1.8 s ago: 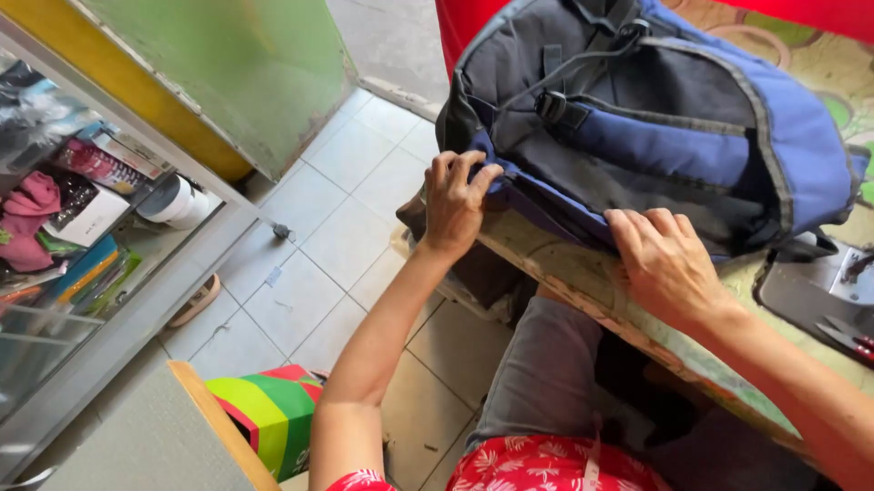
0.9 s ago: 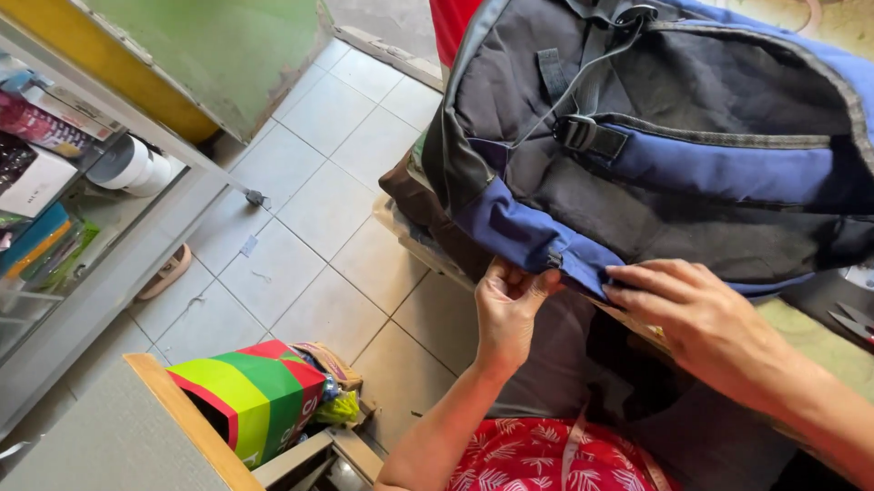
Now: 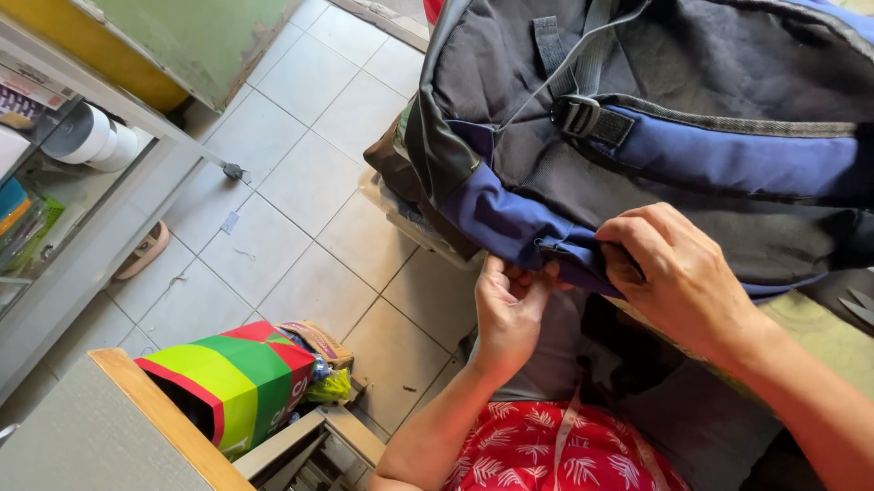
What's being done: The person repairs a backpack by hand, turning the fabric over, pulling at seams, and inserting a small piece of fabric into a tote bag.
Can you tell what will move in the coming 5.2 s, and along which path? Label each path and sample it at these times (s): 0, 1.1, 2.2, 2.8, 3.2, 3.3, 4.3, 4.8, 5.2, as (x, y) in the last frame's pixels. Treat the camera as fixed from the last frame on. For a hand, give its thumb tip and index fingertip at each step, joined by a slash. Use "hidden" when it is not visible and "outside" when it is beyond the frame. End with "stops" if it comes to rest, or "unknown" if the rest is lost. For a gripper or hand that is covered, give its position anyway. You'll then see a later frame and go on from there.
blue and black backpack: (649, 136) (641, 149) (623, 146) (626, 148) (622, 147) (622, 147) (683, 119) (728, 87) (723, 91)
left hand: (556, 266)/(541, 248) (560, 275)/(508, 249) (533, 263)/(515, 253) (534, 263)/(532, 258) (540, 257)/(526, 267) (543, 257)/(525, 265) (596, 186)/(542, 234) (602, 93)/(572, 83) (570, 124)/(549, 101)
right hand: (611, 244)/(603, 235) (612, 244)/(584, 236) (566, 274)/(547, 255) (553, 268)/(545, 254) (569, 270)/(559, 261) (576, 255)/(569, 251) (643, 155)/(655, 160) (691, 126)/(707, 109) (669, 270)/(668, 244)

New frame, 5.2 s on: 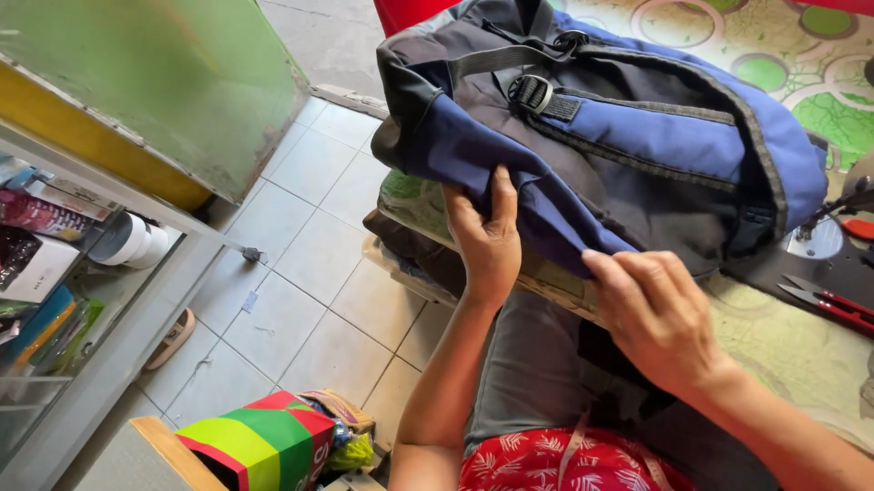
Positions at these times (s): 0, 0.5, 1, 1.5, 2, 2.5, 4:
blue and black backpack: (601, 136) (603, 156) (601, 170) (598, 171) (607, 181) (596, 178) (551, 120)
left hand: (500, 174)/(484, 160) (545, 248)/(491, 217) (558, 265)/(498, 231) (547, 278)/(507, 249) (559, 292)/(529, 274) (565, 308)/(548, 294) (379, 193)/(371, 174)
right hand: (601, 275)/(591, 254) (596, 271)/(579, 259) (588, 293)/(572, 284) (581, 260)/(586, 251) (581, 310)/(581, 292) (598, 338)/(583, 335) (769, 99)/(808, 30)

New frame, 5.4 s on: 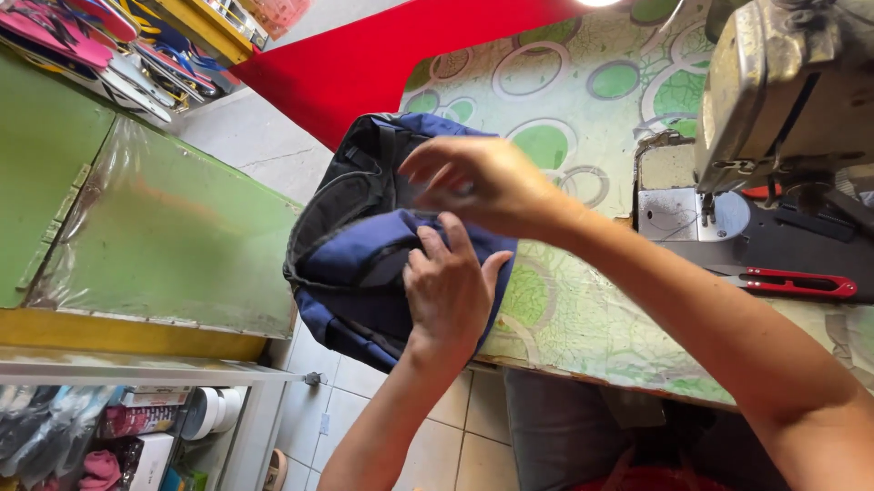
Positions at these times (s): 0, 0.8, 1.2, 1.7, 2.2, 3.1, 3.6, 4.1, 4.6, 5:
blue and black backpack: (389, 243) (406, 241) (391, 244) (393, 240) (396, 240) (403, 243) (393, 244) (386, 256) (416, 246) (405, 241)
left hand: (510, 258)/(444, 216) (524, 190)/(473, 164) (440, 186)/(449, 187) (443, 183)/(455, 185) (448, 177)/(458, 184) (491, 135)/(487, 150) (477, 130)/(476, 132) (508, 235)/(460, 235) (533, 175)/(512, 190) (494, 143)/(483, 163)
right hand: (422, 202)/(404, 172) (511, 183)/(502, 171) (491, 184)/(483, 168) (467, 160)/(470, 152) (468, 151)/(469, 150) (500, 154)/(507, 155) (508, 297)/(521, 300) (504, 344)/(495, 344) (583, 280)/(584, 280) (549, 281)/(544, 283)

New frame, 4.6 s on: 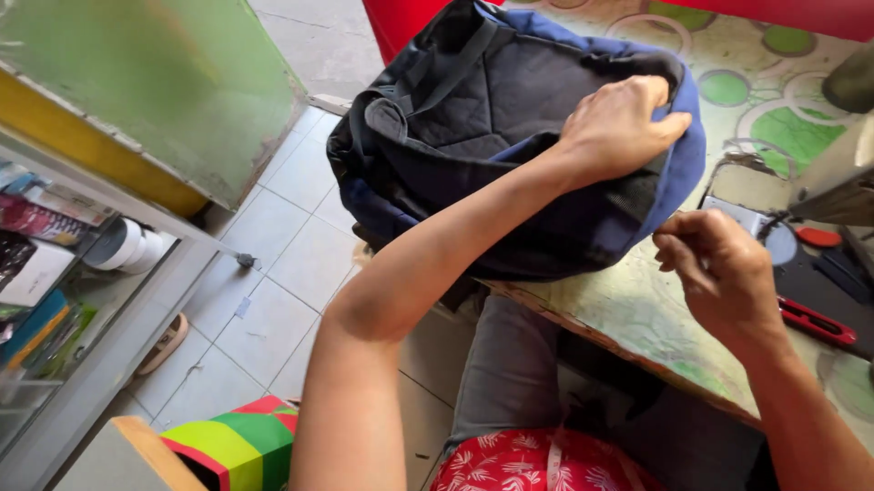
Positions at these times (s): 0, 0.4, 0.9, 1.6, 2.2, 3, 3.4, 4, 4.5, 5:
blue and black backpack: (512, 143) (503, 134) (511, 128) (510, 128) (546, 121) (526, 125) (528, 133) (528, 135) (522, 135) (528, 130)
left hand: (686, 117)/(649, 126) (643, 75)/(622, 89) (585, 69)/(600, 91) (607, 81)/(617, 107) (600, 186)/(599, 158) (552, 183)/(555, 145) (587, 178)/(587, 141) (555, 165)/(590, 137) (551, 177)/(576, 139) (549, 170)/(570, 134)
right hand: (664, 240)/(667, 240) (628, 230)/(626, 229) (528, 276)/(517, 279) (671, 169)/(653, 163) (644, 119)/(639, 110) (626, 132)/(637, 85) (606, 96)/(592, 95) (616, 111)/(610, 88) (569, 150)/(581, 156) (704, 265)/(694, 260)

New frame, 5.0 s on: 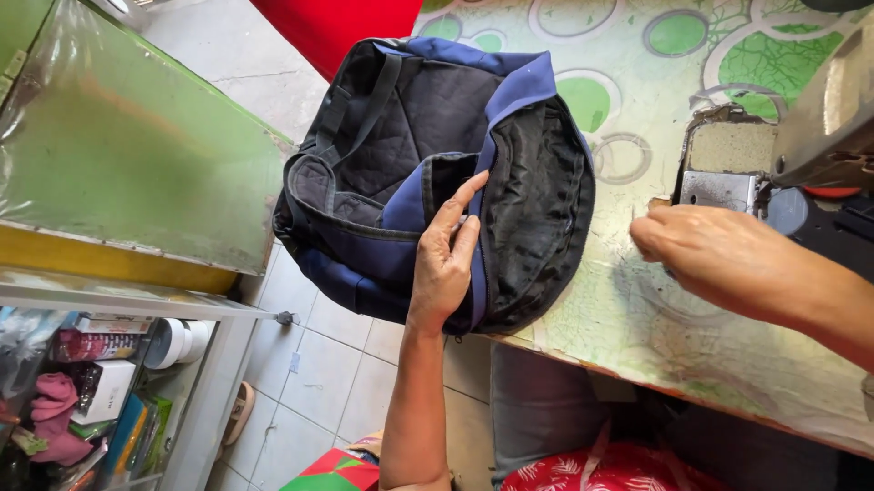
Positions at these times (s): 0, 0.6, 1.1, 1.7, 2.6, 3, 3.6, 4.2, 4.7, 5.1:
left hand: (473, 220)/(483, 176) (519, 207)/(521, 186) (553, 99)/(562, 107) (479, 133)/(499, 123) (508, 109)/(503, 109) (490, 95)/(490, 100) (491, 93)/(494, 96) (485, 134)/(495, 118) (560, 404)/(595, 399) unknown
right hand: (686, 263)/(672, 260) (610, 183)/(601, 156) (576, 156)/(581, 133) (602, 158)/(598, 139) (555, 126)/(547, 69) (563, 65)/(567, 62) (561, 143)/(561, 144) (728, 341)/(722, 342) (794, 383)/(759, 342) (644, 341)/(607, 309)

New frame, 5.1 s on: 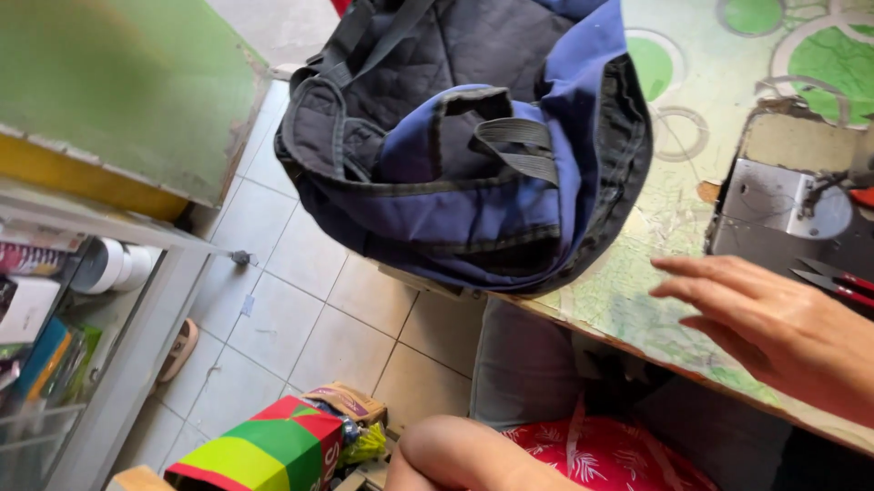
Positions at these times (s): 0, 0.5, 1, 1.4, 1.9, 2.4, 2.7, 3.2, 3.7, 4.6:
blue and black backpack: (467, 130) (467, 130) (458, 140) (462, 113) (441, 139) (439, 125) (406, 113) (515, 72) (643, 183) (607, 176)
right hand: (688, 328)/(654, 292) (430, 228)/(344, 154) (466, 138)/(498, 128) outside (539, 122)/outside (562, 160)/(578, 91) (532, 192)/(560, 116) (466, 305)/(485, 263) (861, 186)/(802, 155) (683, 279)/(693, 260)

